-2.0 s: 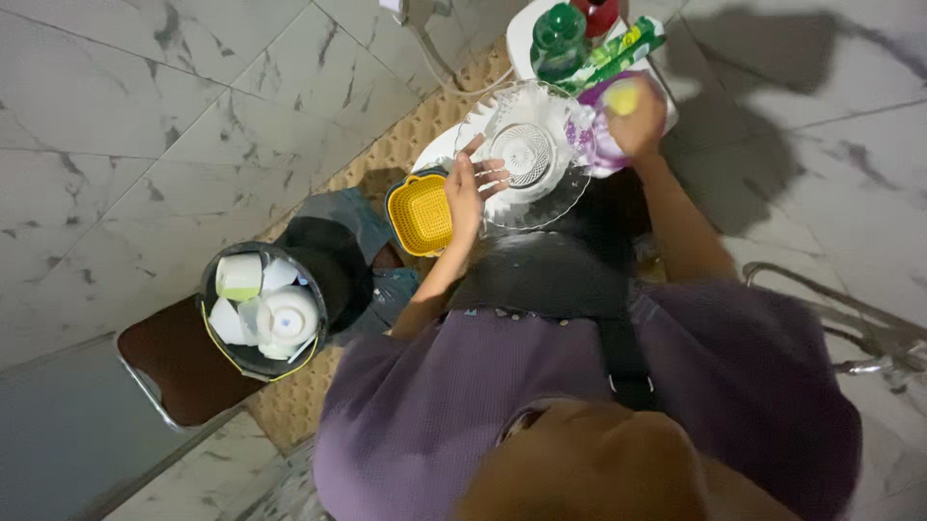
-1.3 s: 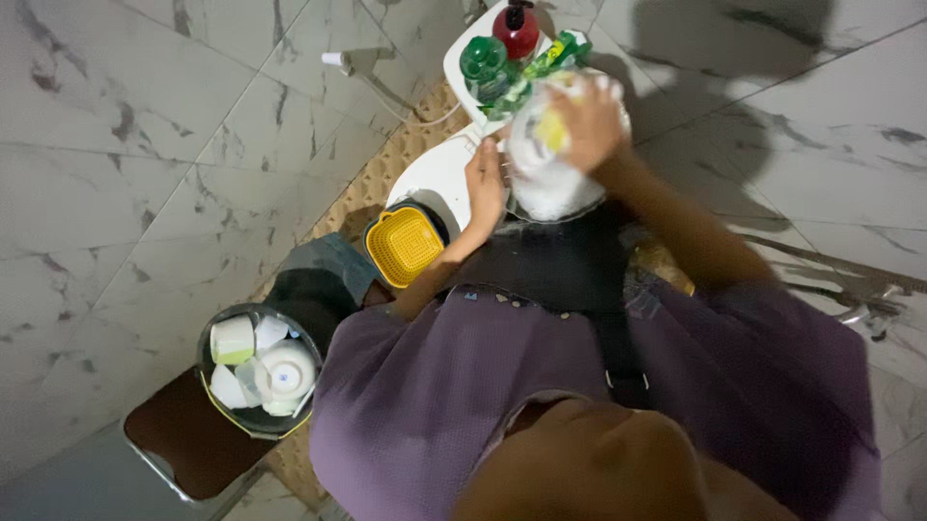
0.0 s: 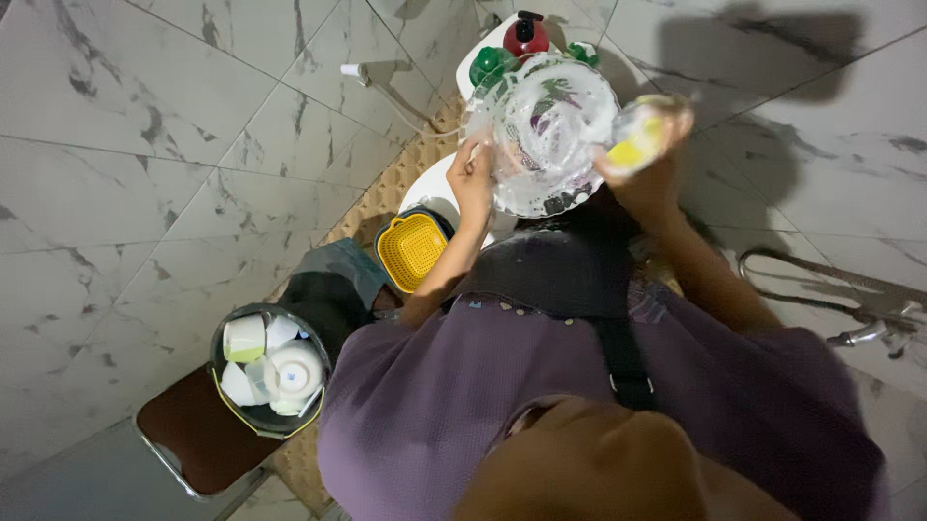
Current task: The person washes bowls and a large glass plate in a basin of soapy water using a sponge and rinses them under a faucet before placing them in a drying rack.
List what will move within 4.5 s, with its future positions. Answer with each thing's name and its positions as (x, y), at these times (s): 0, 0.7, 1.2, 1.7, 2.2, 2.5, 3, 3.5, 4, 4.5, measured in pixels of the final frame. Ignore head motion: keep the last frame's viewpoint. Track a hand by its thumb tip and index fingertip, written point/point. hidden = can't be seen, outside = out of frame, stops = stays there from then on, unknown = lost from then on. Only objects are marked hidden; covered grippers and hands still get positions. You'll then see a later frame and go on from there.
clear glass plate: (550, 135) (533, 139) (547, 149) (551, 173) (568, 143) (531, 119) (535, 151) (538, 165) (547, 162) (549, 167)
yellow sponge: (636, 145) (624, 154) (639, 142) (562, 130) (513, 169) (567, 205) (602, 135) (596, 174) (574, 125) (548, 118)
left hand: (485, 147)/(486, 136) (465, 138)/(498, 138) (499, 152)/(505, 153) (520, 186)/(527, 183) (505, 156)/(514, 147) (462, 141)/(480, 127) (475, 152)/(494, 147) (475, 133)/(496, 128) (492, 161)/(500, 146) (491, 167)/(496, 151)
right hand: (584, 154)/(624, 121) (592, 155)/(604, 121) (593, 152)/(594, 137) (536, 155)/(537, 130) (499, 187)/(490, 156) (540, 199)/(526, 185) (571, 156)/(566, 137) (572, 196)/(563, 183) (564, 183)/(547, 164) (555, 172)/(528, 137)

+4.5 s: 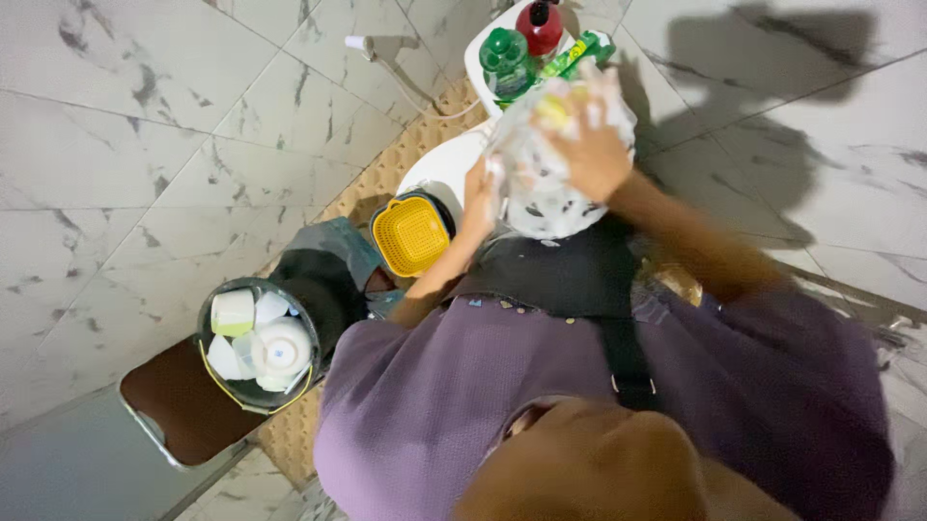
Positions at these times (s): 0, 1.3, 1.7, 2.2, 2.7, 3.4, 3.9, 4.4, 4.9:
clear glass plate: (553, 162) (546, 200) (509, 244) (553, 269) (650, 255) (729, 259) (718, 255) (712, 252) (729, 267)
yellow sponge: (556, 111) (598, 89) stops
chrome faucet handle: hidden hidden hidden hidden (900, 256) outside stops
left hand: (494, 160)/(500, 142) (481, 205)/(495, 203) (473, 242)/(470, 222) (509, 244)/(517, 236) (605, 227)/(613, 220) (687, 238)/(685, 237) (687, 227)/(692, 234) (699, 216)/(700, 216) (712, 247)/(700, 241)
right hand: (560, 167)/(534, 130) (605, 161)/(587, 147) (565, 226)/(556, 211) (604, 280)/(614, 272) (838, 224)/(848, 222) (825, 243)/(827, 236) (732, 265)/(742, 239) (752, 244)/(750, 229) (777, 277)/(786, 256)

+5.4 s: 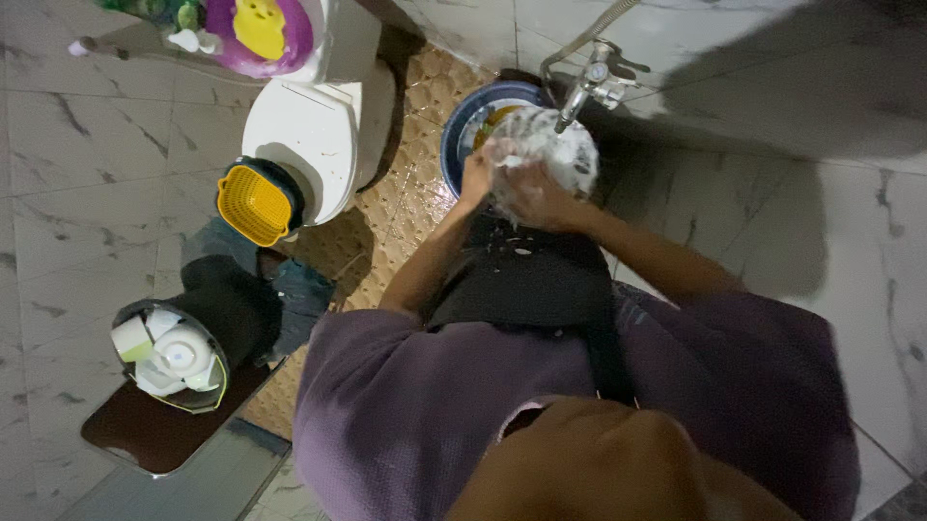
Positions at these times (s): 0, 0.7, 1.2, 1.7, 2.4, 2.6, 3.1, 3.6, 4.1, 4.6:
clear glass plate: (543, 162) (527, 173) (540, 170) (540, 182) (571, 170) (572, 177) (554, 172) (533, 182) (543, 166) (554, 187)
left hand: (496, 142)/(506, 153) (478, 148)/(493, 166) (545, 150)/(550, 139) (515, 177)/(527, 169) (533, 157)/(548, 166) (529, 116)/(549, 135) (533, 141)/(532, 162) (493, 151)/(498, 173) (510, 148)/(530, 151) (520, 160)/(533, 146)
right hand: (515, 192)/(512, 152) (553, 152)/(556, 144) (567, 197)/(554, 172) (545, 146)/(543, 114) (613, 161)/(602, 181) (618, 167)/(607, 187) (541, 146)/(546, 137) (537, 126)/(535, 138) (532, 201)/(542, 199) (527, 154)/(531, 111)

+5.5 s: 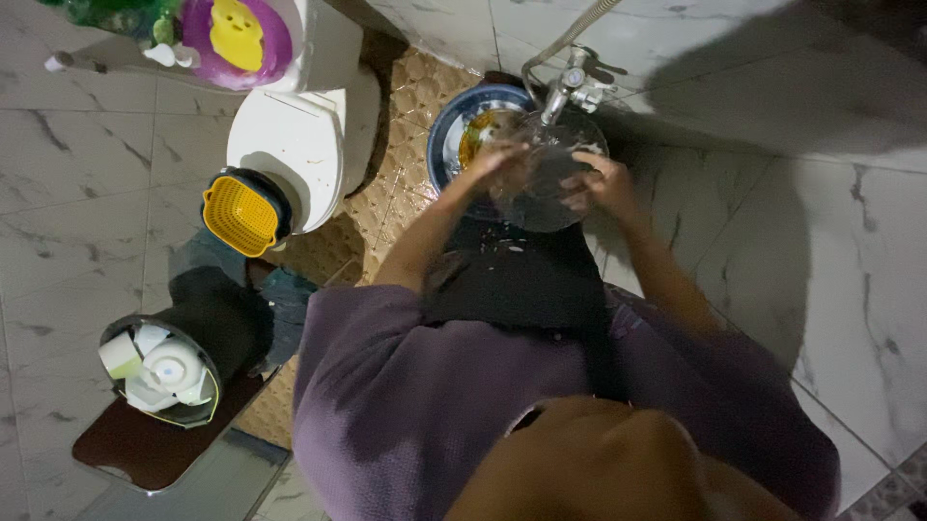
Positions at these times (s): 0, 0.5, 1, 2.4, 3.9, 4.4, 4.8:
clear glass plate: (547, 171) (540, 169) (524, 183) (533, 162) (549, 156) (532, 167) (536, 156)
left hand: (528, 143)/(534, 146) (490, 125)/(506, 144) (482, 148)/(502, 162) (506, 153)/(521, 151) (511, 132)/(518, 149) (496, 134)/(501, 161) (494, 137)/(528, 142)
right hand: (581, 173)/(573, 154) (508, 143)/(516, 124) (494, 141)/(489, 102) (533, 153)/(537, 117) (515, 156)/(522, 145) (546, 116)/(547, 137) (541, 188)/(532, 177)

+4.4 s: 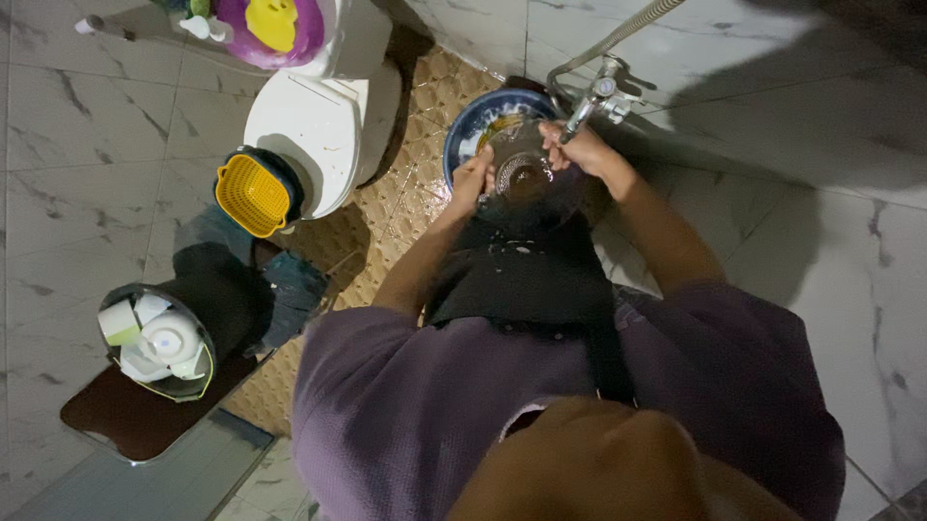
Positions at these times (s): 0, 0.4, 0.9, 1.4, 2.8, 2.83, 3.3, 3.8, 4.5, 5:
clear glass plate: (526, 177) (530, 167) (533, 194) (547, 171) (542, 201) (542, 201) (536, 199) (519, 168) (507, 171) (416, 283)
left hand: (493, 142)/(496, 169) (491, 144)/(524, 151) (510, 160)/(533, 152) (526, 171)/(536, 168) (506, 155)/(513, 171) (505, 157)/(513, 171) (506, 165)/(514, 166) (482, 156)/(484, 149) (473, 175)/(469, 160) (401, 311)/(391, 296)
right hand: (543, 128)/(542, 149) (533, 199)/(525, 187) (508, 153)/(514, 119) (572, 170)/(569, 151) (501, 161)/(499, 137) (504, 157)/(503, 138) (548, 147)/(544, 144) (616, 141)/(635, 133) (562, 178)/(579, 133) (451, 228)/(434, 244)

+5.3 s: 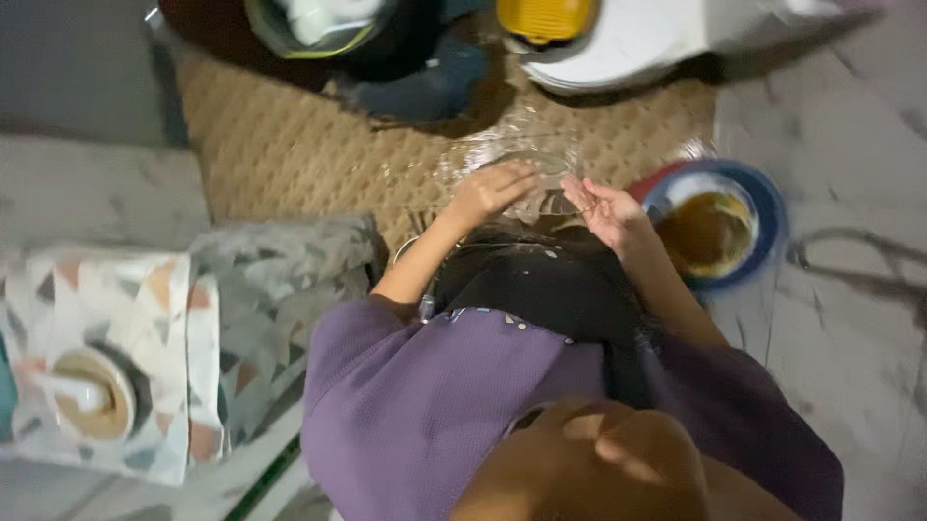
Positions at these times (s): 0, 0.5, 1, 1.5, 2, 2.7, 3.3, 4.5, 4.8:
clear glass plate: (533, 188) (416, 196) (341, 136) (280, 151) (275, 150) (270, 150) hidden hidden hidden
left hand: (523, 190)/(536, 176) (416, 204)/(413, 189) (369, 218)/(350, 210) (316, 203)/(302, 195) (294, 176)/(274, 158) (300, 175)/(279, 155) (348, 171)/(333, 144) (651, 211)/(660, 189) (652, 218)/(668, 200)
right hand: (590, 181)/(571, 180) (466, 172)/(449, 174) (380, 145)/(376, 127) (298, 147)/(294, 134) (294, 146)/(291, 133) (283, 142)/(281, 137) (337, 122)/(337, 113) (730, 256)/(719, 261) (721, 257)/(702, 266)

